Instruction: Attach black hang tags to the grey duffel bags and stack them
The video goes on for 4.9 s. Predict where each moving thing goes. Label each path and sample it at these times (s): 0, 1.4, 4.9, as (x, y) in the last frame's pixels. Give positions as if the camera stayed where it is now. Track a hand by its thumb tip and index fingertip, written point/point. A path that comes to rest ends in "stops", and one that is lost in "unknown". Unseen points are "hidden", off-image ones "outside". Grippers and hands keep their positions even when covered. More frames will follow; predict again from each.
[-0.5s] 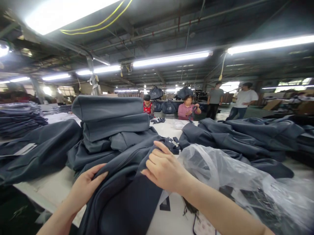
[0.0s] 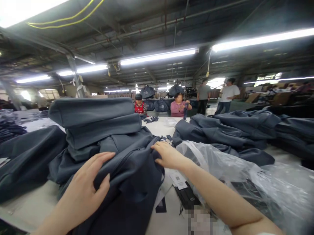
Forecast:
grey duffel bag: (129, 186) (128, 196) hidden
left hand: (112, 171)/(117, 156) (147, 150)/(146, 151) unknown

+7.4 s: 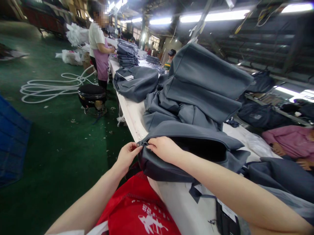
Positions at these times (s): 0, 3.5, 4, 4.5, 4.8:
grey duffel bag: (186, 151) (180, 151) (180, 151) (180, 151) (177, 153)
crumpled white tissue: hidden (195, 201) (162, 170) (134, 142) (156, 180)
small white tissue wad: hidden outside (230, 210) (182, 135) (178, 140)
left hand: (143, 147)/(141, 148) (194, 208)/(189, 198) unknown
right hand: (148, 146)/(150, 148) outside outside/(238, 208) (186, 140)/(180, 136) (174, 136)/(173, 136)

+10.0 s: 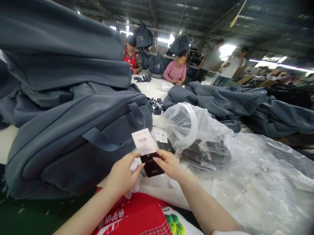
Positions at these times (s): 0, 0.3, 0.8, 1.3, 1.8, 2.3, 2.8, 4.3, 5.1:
crumpled white tissue: (133, 178) (135, 181) (120, 183) (122, 195) (132, 180) (126, 175) (121, 190) (131, 189) (132, 192)
black and white hang tag set: (149, 157) (147, 155) (148, 162) (145, 162) (151, 153) (144, 162) (141, 170) (137, 165) (139, 170)
left hand: (141, 163)/(141, 155) (143, 166)/(144, 153) (132, 167)/(136, 158) (135, 184)/(138, 169) (137, 166)/(137, 170) (134, 160)/(135, 160) (134, 170)/(137, 167) (133, 172)/(136, 162) (136, 175)/(139, 166)
right hand: (154, 158)/(150, 159) (151, 166)/(150, 148) (152, 160)/(152, 160) (148, 160)/(150, 162) (155, 152)/(159, 158) (148, 163)/(148, 164) (142, 169)/(147, 172) (142, 164)/(139, 167) (142, 167)/(140, 174)

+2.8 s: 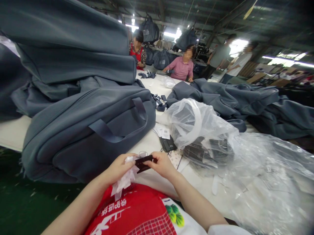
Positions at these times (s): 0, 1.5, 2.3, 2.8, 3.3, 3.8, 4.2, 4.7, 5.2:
crumpled white tissue: (124, 180) (133, 180) (135, 183) (135, 183) (132, 179) (125, 182) (122, 195) (118, 195) (113, 195)
black and white hang tag set: (144, 163) (139, 159) (141, 164) (141, 164) (139, 162) (137, 173) (138, 180) (137, 183) (134, 184)
left hand: (137, 162)/(140, 160) (136, 164)/(138, 155) (138, 167)/(142, 159) (139, 167)/(142, 160) (136, 164)/(138, 161) (134, 162)/(135, 155) (136, 172)/(138, 169) (134, 170)/(131, 180) (130, 172)/(126, 181)
right hand: (144, 162)/(149, 165) (145, 157)/(141, 160) (145, 160)/(142, 167) (146, 161)/(143, 164) (153, 155)/(151, 157) (149, 151)/(151, 153) (143, 147)/(144, 148) (137, 162)/(138, 145) (133, 167)/(131, 154)

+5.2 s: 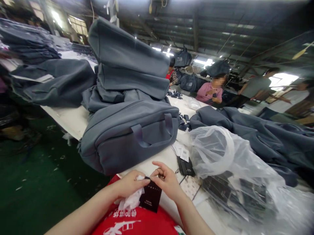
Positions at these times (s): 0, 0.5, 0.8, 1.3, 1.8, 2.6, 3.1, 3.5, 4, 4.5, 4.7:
grey duffel bag: (130, 136) (130, 136) (130, 136) (130, 136) (137, 135) (139, 135) (139, 138) (142, 138) (139, 137) stops
crumpled white tissue: (130, 198) (140, 191) (129, 197) (109, 191) (100, 160) (125, 146) (126, 146) (122, 138) (113, 133) (116, 136) (118, 138)
black and white hang tag set: (151, 195) (148, 185) (139, 196) (119, 188) (114, 158) (131, 150) (134, 146) (133, 141) (130, 136) (126, 139) (128, 139)
left hand: (149, 181)/(143, 189) (141, 172)/(145, 162) (142, 177)/(143, 175) (122, 167)/(123, 170) (115, 136)/(114, 136) (133, 132)/(136, 126) (131, 131)/(138, 125) (128, 117)/(132, 120) (126, 118)/(125, 120) (126, 118)/(128, 123) (125, 119)/(129, 122)
right hand: (152, 177)/(152, 163) (147, 168)/(148, 163) (165, 152)/(157, 150) (131, 161)/(133, 151) (137, 139)/(145, 126) (140, 123)/(131, 118) (140, 118)/(136, 122) (148, 118)/(143, 123) (147, 138)/(142, 139) (143, 143)/(139, 127) (135, 146)/(131, 131)

